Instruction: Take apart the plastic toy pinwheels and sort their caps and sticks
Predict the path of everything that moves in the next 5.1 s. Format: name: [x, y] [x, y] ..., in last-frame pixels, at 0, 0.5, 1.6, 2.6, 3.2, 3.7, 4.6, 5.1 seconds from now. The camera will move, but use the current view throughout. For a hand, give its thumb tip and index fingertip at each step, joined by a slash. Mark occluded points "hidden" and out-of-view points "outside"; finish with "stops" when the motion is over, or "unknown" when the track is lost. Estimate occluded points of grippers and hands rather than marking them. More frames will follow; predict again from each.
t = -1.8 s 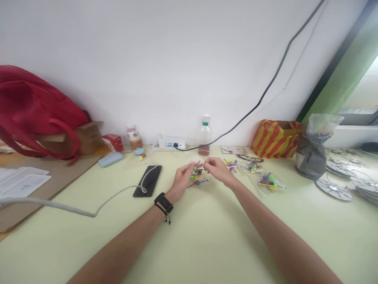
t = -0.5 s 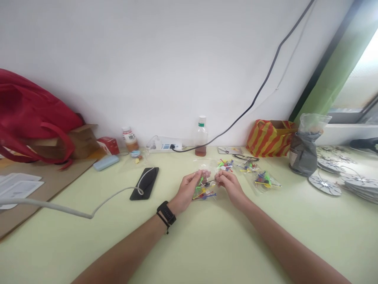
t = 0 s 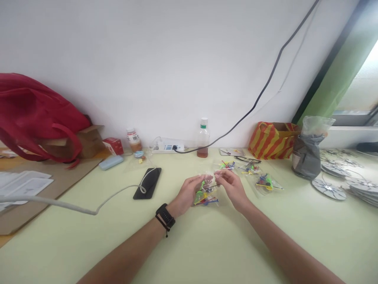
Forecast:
clear plastic bag of toy pinwheels: [206, 192] [205, 200] [204, 203] [203, 200] [203, 199] [203, 199] [202, 198] [202, 194]
left hand: [205, 176]/[210, 177] [195, 179]/[197, 177] [199, 182]/[199, 183] [195, 179]/[197, 175] [194, 182]/[194, 180] [197, 184]/[196, 176] [197, 185]/[197, 179] [195, 183]/[196, 182]
right hand: [216, 178]/[216, 177] [217, 181]/[211, 179] [211, 181]/[210, 185] [214, 181]/[211, 179] stops

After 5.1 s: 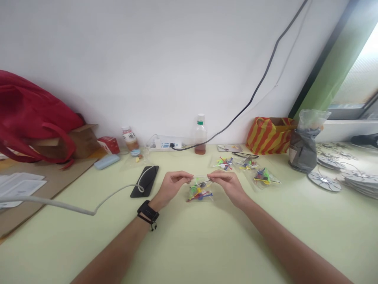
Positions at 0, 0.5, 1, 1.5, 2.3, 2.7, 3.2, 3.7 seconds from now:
clear plastic bag of toy pinwheels: [200, 190] [202, 199] [202, 204] [204, 202] [202, 202] [196, 203] [206, 192] hidden
left hand: [192, 179]/[194, 178] [200, 185]/[202, 184] [200, 189]/[200, 192] [198, 187]/[192, 191] [200, 188]/[203, 183] [200, 185]/[200, 189] [195, 180]/[193, 183] [182, 169]/[187, 170]
right hand: [211, 178]/[208, 177] [205, 184]/[202, 188] [208, 189]/[212, 194] [211, 190]/[223, 194] [209, 188]/[216, 193] [203, 187]/[204, 190] [211, 177]/[215, 180] [209, 193]/[200, 193]

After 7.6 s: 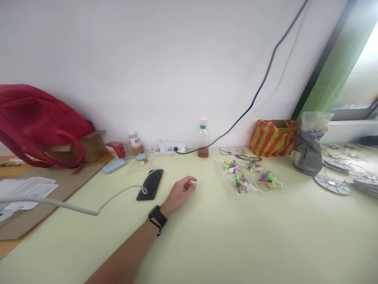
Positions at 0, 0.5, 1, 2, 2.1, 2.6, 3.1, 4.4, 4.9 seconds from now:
clear plastic bag of toy pinwheels: [244, 184] [244, 184] [244, 184] [244, 184] [244, 184] [244, 184] [244, 184] [207, 202] [203, 194]
left hand: [196, 185]/[197, 183] [196, 185]/[198, 184] [196, 185]/[198, 184] [201, 195]/[203, 185] [199, 188]/[200, 191] [197, 184]/[193, 195] [204, 192]/[199, 168] [210, 210]/[209, 190] [203, 193]/[202, 176]

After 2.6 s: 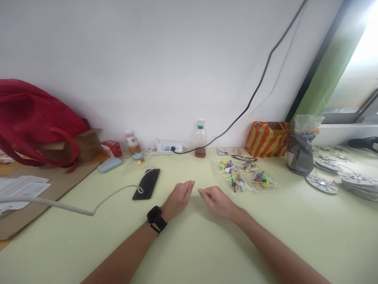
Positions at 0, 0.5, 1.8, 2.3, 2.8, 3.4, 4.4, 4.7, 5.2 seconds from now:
clear plastic bag of toy pinwheels: [238, 183] [238, 183] [203, 201] [200, 193] [200, 170] [235, 156] hidden hidden hidden
yellow pinwheel cap: hidden hidden hidden hidden hidden [191, 185] [187, 170] [185, 172] [176, 171]
yellow pinwheel stick: hidden hidden hidden hidden hidden [194, 187] [188, 171] [188, 172] [193, 174]
left hand: [194, 183]/[189, 194] [200, 191]/[195, 168] [206, 209]/[205, 189] [199, 192]/[199, 175] [192, 181]/[195, 175] [189, 191]/[193, 188] [187, 177]/[186, 174] [188, 178]/[186, 175] [181, 173]/[179, 171]
right hand: [199, 192]/[211, 199] [193, 203]/[196, 173] [209, 183]/[208, 179] [202, 175]/[202, 173] [199, 155]/[198, 151] [237, 150]/[238, 149] [186, 177]/[188, 175] [188, 179]/[188, 176] [194, 176]/[192, 173]

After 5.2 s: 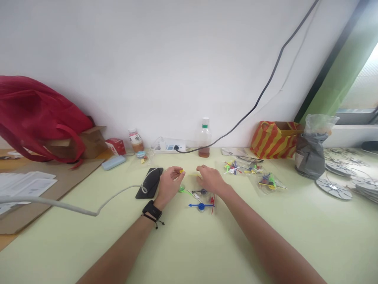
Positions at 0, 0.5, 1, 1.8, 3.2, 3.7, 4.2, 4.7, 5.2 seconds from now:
green pinwheel cap: [182, 189] [191, 175] [188, 172] [189, 181] [191, 179] stops
green pinwheel stick: [187, 191] [192, 175] [191, 169] [198, 171] hidden hidden hidden [200, 176] [200, 176]
black pinwheel cap: [203, 192] [203, 192] [203, 192] [203, 192] [194, 174] [190, 178] hidden hidden hidden
black pinwheel stick: [200, 192] [200, 192] [200, 192] [200, 192] [192, 169] [197, 167] [198, 170] stops
white pinwheel cap: [197, 196] [197, 196] [197, 196] [197, 196] [197, 196] [197, 196] [197, 196] [197, 196] [203, 191]
white pinwheel stick: [196, 195] [196, 195] [196, 195] [196, 195] [196, 195] [196, 195] [196, 195] [207, 193] [200, 193]
left hand: [185, 172]/[183, 171] [175, 167]/[180, 170] [192, 176]/[190, 172] [190, 182]/[191, 180] [194, 178]/[195, 174] [190, 180]/[189, 183] [185, 185]/[190, 178] [187, 181]/[191, 178] [186, 181]/[195, 179]
right hand: [198, 176]/[196, 173] [192, 177]/[189, 176] [191, 170]/[190, 170] [204, 175]/[196, 169] [196, 175]/[195, 172] [198, 174]/[194, 172] [194, 181]/[188, 179] [209, 187]/[201, 188] [204, 195]/[201, 195]

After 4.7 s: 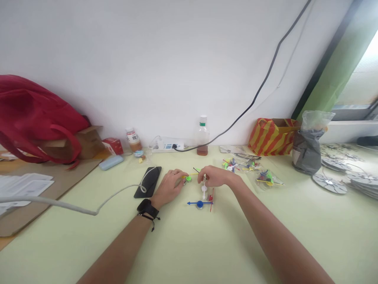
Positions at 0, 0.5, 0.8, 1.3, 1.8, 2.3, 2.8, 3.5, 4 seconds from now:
black pinwheel stick: [196, 170] [196, 170] [196, 170] [196, 170] [196, 170] [194, 180] [195, 179] [196, 177] hidden
white pinwheel cap: [204, 188] [201, 189] [196, 174] [192, 180] [189, 182] [189, 183] [189, 183] hidden hidden
white pinwheel stick: [204, 191] [198, 191] [195, 170] [197, 165] [198, 172] hidden hidden [194, 181] hidden
blue pinwheel cap: [200, 204] [200, 204] [200, 204] [200, 204] [200, 204] [200, 204] [196, 190] [190, 181] [182, 188]
blue pinwheel stick: [200, 203] [200, 203] [200, 203] [200, 203] [200, 203] [200, 203] [198, 192] [197, 163] hidden
left hand: [185, 179]/[190, 177] [184, 180]/[193, 177] [185, 175]/[191, 168] [194, 181]/[193, 183] [190, 183]/[192, 178] [186, 176]/[190, 171] [178, 167]/[183, 170] [193, 183]/[189, 186] [184, 188]/[186, 183]
right hand: [207, 185]/[199, 186] [202, 193]/[200, 193] [196, 175]/[197, 174] [199, 169]/[196, 170] [198, 176]/[200, 170] [195, 180]/[196, 180] [198, 192]/[197, 192] [199, 168]/[195, 168] [189, 183]/[190, 182]

